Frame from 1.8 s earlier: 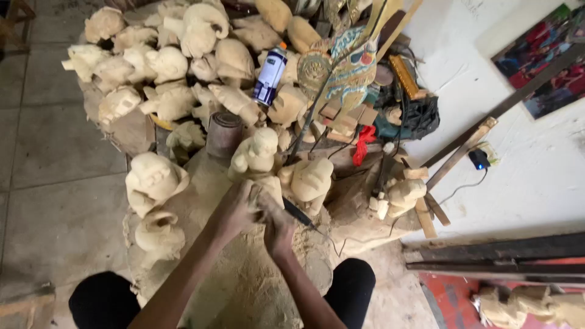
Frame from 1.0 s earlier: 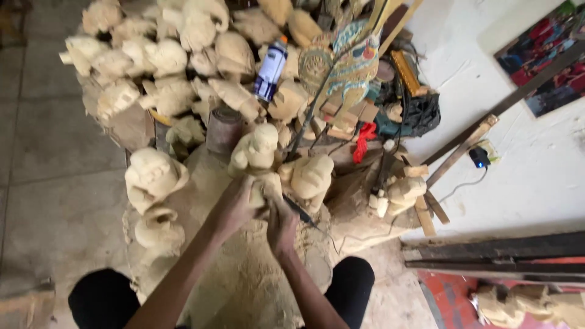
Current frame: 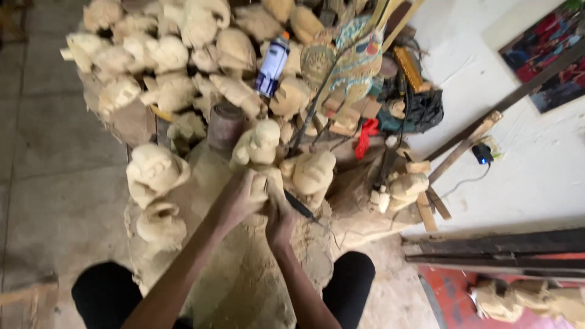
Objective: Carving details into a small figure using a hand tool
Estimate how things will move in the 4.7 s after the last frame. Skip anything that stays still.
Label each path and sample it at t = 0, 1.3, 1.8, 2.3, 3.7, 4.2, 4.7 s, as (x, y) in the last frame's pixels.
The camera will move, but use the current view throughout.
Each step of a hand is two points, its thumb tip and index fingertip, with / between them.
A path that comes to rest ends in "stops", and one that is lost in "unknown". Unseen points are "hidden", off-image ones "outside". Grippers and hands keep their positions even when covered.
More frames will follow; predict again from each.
small piece of sandpaper: hidden hidden (258, 191) (274, 179) (292, 178) (281, 183) (285, 191)
left hand: (272, 199)/(265, 169) (267, 209)/(262, 181) (265, 212)/(261, 183) (271, 199)/(266, 173) (267, 210)/(265, 166) (272, 219)/(263, 179) (275, 196)/(253, 160)
right hand: (270, 197)/(261, 195) (265, 199)/(260, 190) (265, 205)/(259, 197) (278, 191)/(269, 187) (296, 187)/(288, 179) (285, 185)/(276, 176) (286, 194)/(281, 184)

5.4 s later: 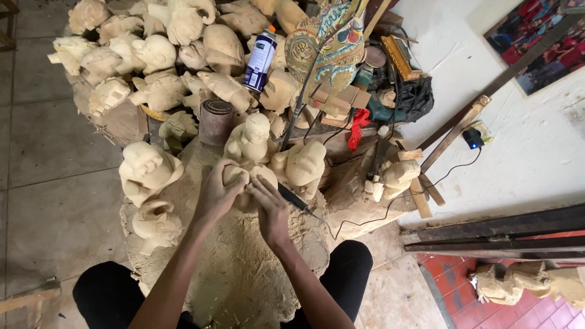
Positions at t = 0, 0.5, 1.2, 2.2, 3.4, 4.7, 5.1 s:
small carved wooden figure: (250, 181) (249, 187) (249, 195) (250, 195) (250, 197) (252, 190) (245, 189)
small piece of sandpaper: (250, 181) (247, 181) hidden hidden (272, 176) (244, 190) (256, 182)
left hand: (249, 178)/(240, 166) (242, 187)/(228, 182) (247, 193)/(234, 184) (249, 194)/(237, 184) (242, 192)/(230, 181) (238, 189)/(227, 180) (241, 194)/(225, 188)
right hand: (253, 193)/(246, 186) (246, 197)/(241, 188) (262, 192)/(261, 189) (271, 189)/(266, 186) (272, 182)/(268, 177) (243, 211)/(235, 201) (253, 198)/(248, 189)

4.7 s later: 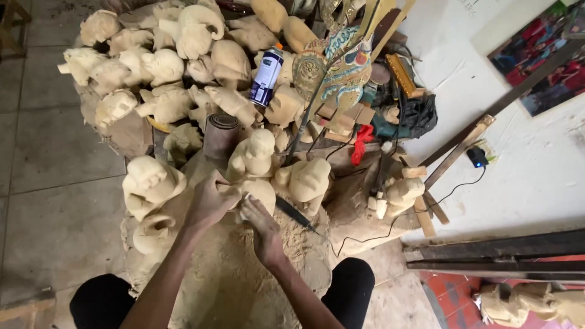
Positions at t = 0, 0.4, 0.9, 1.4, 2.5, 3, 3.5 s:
small piece of sandpaper: (246, 196) (258, 189) (254, 194) (250, 198) hidden hidden hidden
left hand: (240, 195)/(228, 186) (242, 200)/(226, 193) (244, 226)/(226, 187) (255, 225)/(233, 186) (252, 228)/(228, 188) (251, 230)/(246, 170) (255, 226)/(243, 175)
right hand: (244, 218)/(237, 207) (254, 204)/(250, 195) (235, 219)/(236, 212) (252, 217)/(240, 208) (255, 196)/(245, 185) (250, 215)/(244, 204) (265, 199)/(256, 187)

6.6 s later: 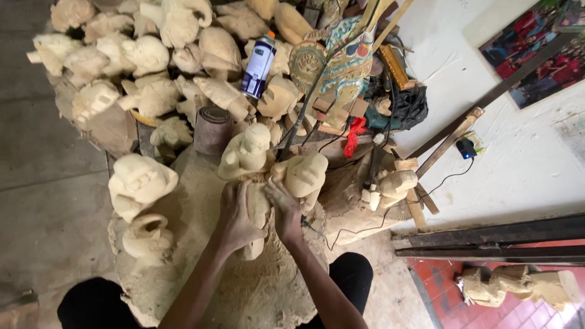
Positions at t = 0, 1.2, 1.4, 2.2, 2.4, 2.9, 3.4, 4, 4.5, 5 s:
small carved wooden figure: (257, 210) (261, 209) (256, 211) (259, 212) (260, 214) (261, 211) (256, 208) (247, 193) (252, 201) (251, 203)
small piece of sandpaper: (271, 182) (265, 186) (264, 187) (271, 183) (270, 187) (277, 185) (281, 185) (285, 189) (258, 191) (264, 186)
left hand: (266, 229)/(251, 182) (265, 228)/(256, 180) (265, 229)/(257, 182) (268, 228)/(258, 180) (268, 228)/(259, 181) (269, 230)/(258, 180) (282, 253)/(242, 215) (241, 229)/(226, 182) (233, 224)/(248, 174) (228, 222)/(242, 192)
right hand: (267, 199)/(258, 192) (265, 202)/(255, 192) (268, 202)/(260, 191) (266, 200)/(262, 190) (266, 204)/(258, 196) (276, 199)/(271, 189) (280, 198)/(275, 189) (289, 198)/(284, 188) (254, 211)/(249, 204) (257, 207)/(251, 203)

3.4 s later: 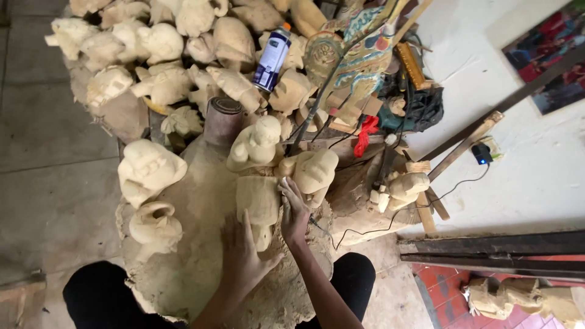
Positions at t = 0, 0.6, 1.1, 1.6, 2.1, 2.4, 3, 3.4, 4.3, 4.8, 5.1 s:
small carved wooden figure: (258, 206) (249, 190) (253, 198) (252, 200) (253, 197) (247, 202) (253, 209) (254, 206) stops
small piece of sandpaper: (283, 183) (288, 187) (260, 188) (266, 183) (273, 179) (283, 188) (257, 190) hidden hidden hidden hidden
left hand: (282, 252)/(243, 212) (241, 226)/(228, 178) (233, 220)/(250, 170) (229, 218)/(243, 189) (240, 217)/(250, 180) (247, 213)/(249, 174) (269, 217)/(261, 193) (270, 219)/(264, 187) (272, 216)/(264, 187) (273, 210)/(262, 187) (273, 215)/(266, 191)
right hand: (282, 196)/(277, 187) (291, 197)/(286, 186) (255, 208)/(251, 201) (258, 204)/(252, 200) (276, 198)/(271, 192) (287, 199)/(280, 189) (258, 206)/(245, 201) (253, 219)/(241, 215) (265, 211)/(253, 208) (264, 202)/(251, 197) (256, 214)/(245, 209)

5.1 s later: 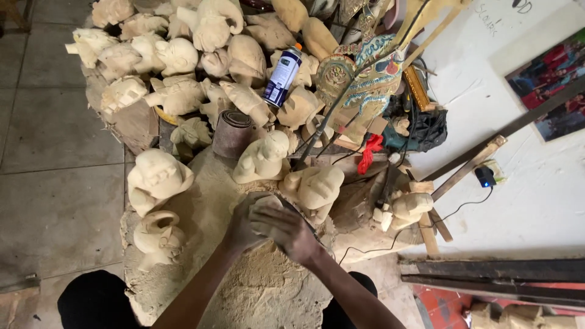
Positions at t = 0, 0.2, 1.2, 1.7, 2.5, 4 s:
small piece of sandpaper: hidden hidden (269, 184) (271, 191) (272, 202) (278, 183)
left hand: (278, 222)/(273, 197) (277, 221)/(273, 194) (281, 216)/(277, 172) (277, 215)/(274, 177) (273, 216)/(273, 179) (273, 205)/(266, 171)
right hand: (264, 219)/(254, 213) (283, 233)/(263, 212) (269, 198)/(266, 189) (276, 197)/(275, 199) (277, 207)/(275, 204) (276, 193)/(270, 186)

